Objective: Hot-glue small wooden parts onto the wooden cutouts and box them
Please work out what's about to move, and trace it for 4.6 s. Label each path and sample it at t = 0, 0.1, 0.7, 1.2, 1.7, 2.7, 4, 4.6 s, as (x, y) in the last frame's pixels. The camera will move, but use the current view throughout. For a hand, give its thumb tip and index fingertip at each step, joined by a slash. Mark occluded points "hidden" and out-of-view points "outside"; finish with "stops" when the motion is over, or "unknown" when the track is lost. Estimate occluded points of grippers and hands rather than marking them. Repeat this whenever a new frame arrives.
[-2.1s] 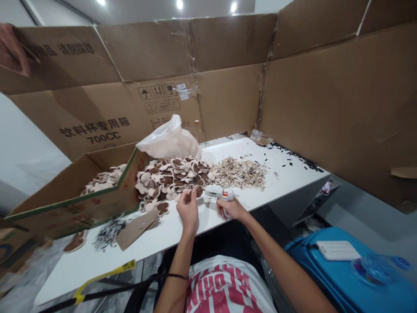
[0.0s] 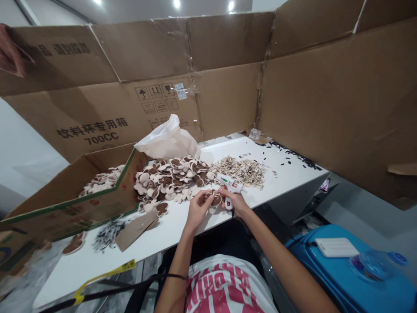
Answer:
brown and cream wooden cutout: (216, 200) (216, 200) (209, 196) (215, 198) (218, 193) (217, 192) (214, 191) (212, 191)
left hand: (214, 197)/(214, 194) (214, 196)/(211, 193) (207, 192)/(205, 190) (207, 192)/(209, 190) (209, 203)/(210, 204) (216, 198)/(214, 192) stops

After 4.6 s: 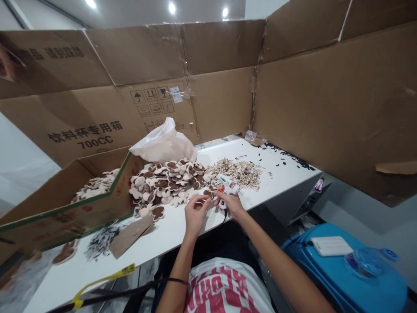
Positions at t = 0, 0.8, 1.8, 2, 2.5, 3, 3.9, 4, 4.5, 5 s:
left hand: (211, 199)/(210, 198) (209, 198)/(209, 198) (199, 196)/(202, 206) (203, 197)/(197, 199) (211, 198)/(211, 202) (212, 198)/(210, 205) (212, 199)/(213, 202) (212, 198)/(212, 202) (209, 198)/(209, 204) (208, 197)/(209, 203)

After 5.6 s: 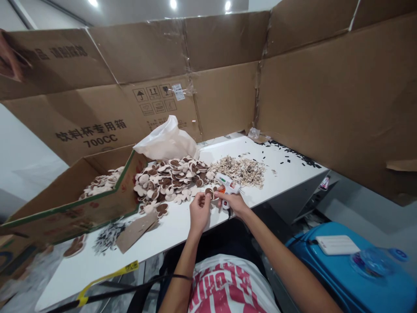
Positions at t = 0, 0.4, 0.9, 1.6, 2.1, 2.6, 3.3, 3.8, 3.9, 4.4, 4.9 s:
brown and cream wooden cutout: (209, 193) (208, 194) (208, 194) (210, 193) (211, 190) (211, 190) (212, 188) stops
left hand: (210, 194)/(210, 198) (209, 194)/(207, 196) (209, 196)/(207, 195) (208, 198)/(209, 195) (197, 194)/(201, 202) (201, 194)/(204, 203) (213, 197)/(217, 203) (210, 198)/(211, 202) (206, 197)/(208, 204) (204, 194)/(206, 200) (200, 193)/(205, 198)

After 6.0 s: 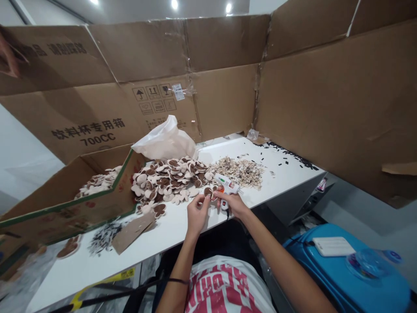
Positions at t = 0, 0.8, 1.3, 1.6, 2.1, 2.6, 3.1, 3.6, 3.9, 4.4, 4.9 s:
left hand: (210, 196)/(212, 200) (207, 196)/(207, 204) (207, 195)/(209, 202) (207, 195)/(209, 203) (203, 195)/(205, 193) (199, 197)/(201, 207) (201, 194)/(203, 197) (199, 194)/(200, 198) (204, 195)/(203, 197) (204, 196)/(203, 197) unknown
right hand: (214, 193)/(217, 191) (211, 200)/(213, 199) (212, 197)/(213, 196) (211, 198)/(213, 197) (212, 194)/(216, 193) (215, 191)/(218, 190) stops

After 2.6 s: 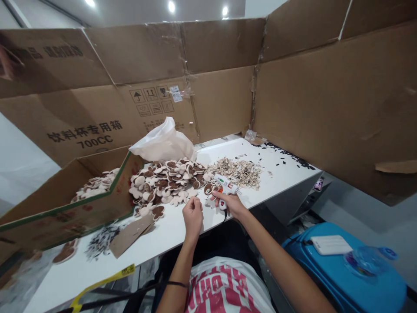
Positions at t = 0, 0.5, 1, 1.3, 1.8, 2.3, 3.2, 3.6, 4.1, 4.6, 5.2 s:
small pale wooden part: hidden (197, 196) (196, 198) (199, 199) (197, 200) (197, 200) (197, 200) (196, 199) (191, 204) (198, 201) (205, 197)
left hand: (198, 198)/(199, 209) (200, 196)/(201, 199) (197, 195)/(198, 200) (203, 197)/(202, 199) (202, 197)/(202, 198) unknown

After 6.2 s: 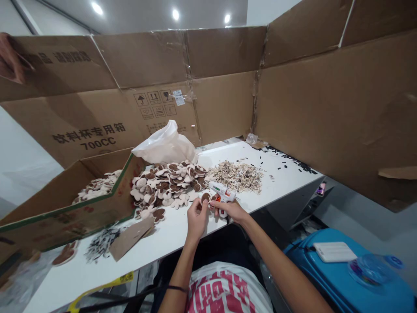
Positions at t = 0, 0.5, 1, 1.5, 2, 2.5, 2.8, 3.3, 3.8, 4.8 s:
left hand: (208, 200)/(206, 210) (208, 200)/(207, 208) (208, 201)/(209, 207) (209, 201)/(209, 209) (211, 203)/(213, 210) (212, 203)/(215, 208) (211, 202)/(213, 207) (206, 201)/(208, 209) (205, 200)/(202, 192) (104, 195)/(85, 195)
right hand: (211, 203)/(213, 203) (212, 201)/(214, 200) (213, 200)/(215, 198) (213, 200)/(215, 199) (213, 200)/(214, 200) (214, 198)/(214, 201) (213, 199)/(214, 202) (213, 197)/(214, 201) (216, 194)/(215, 197) (216, 195)/(215, 200)

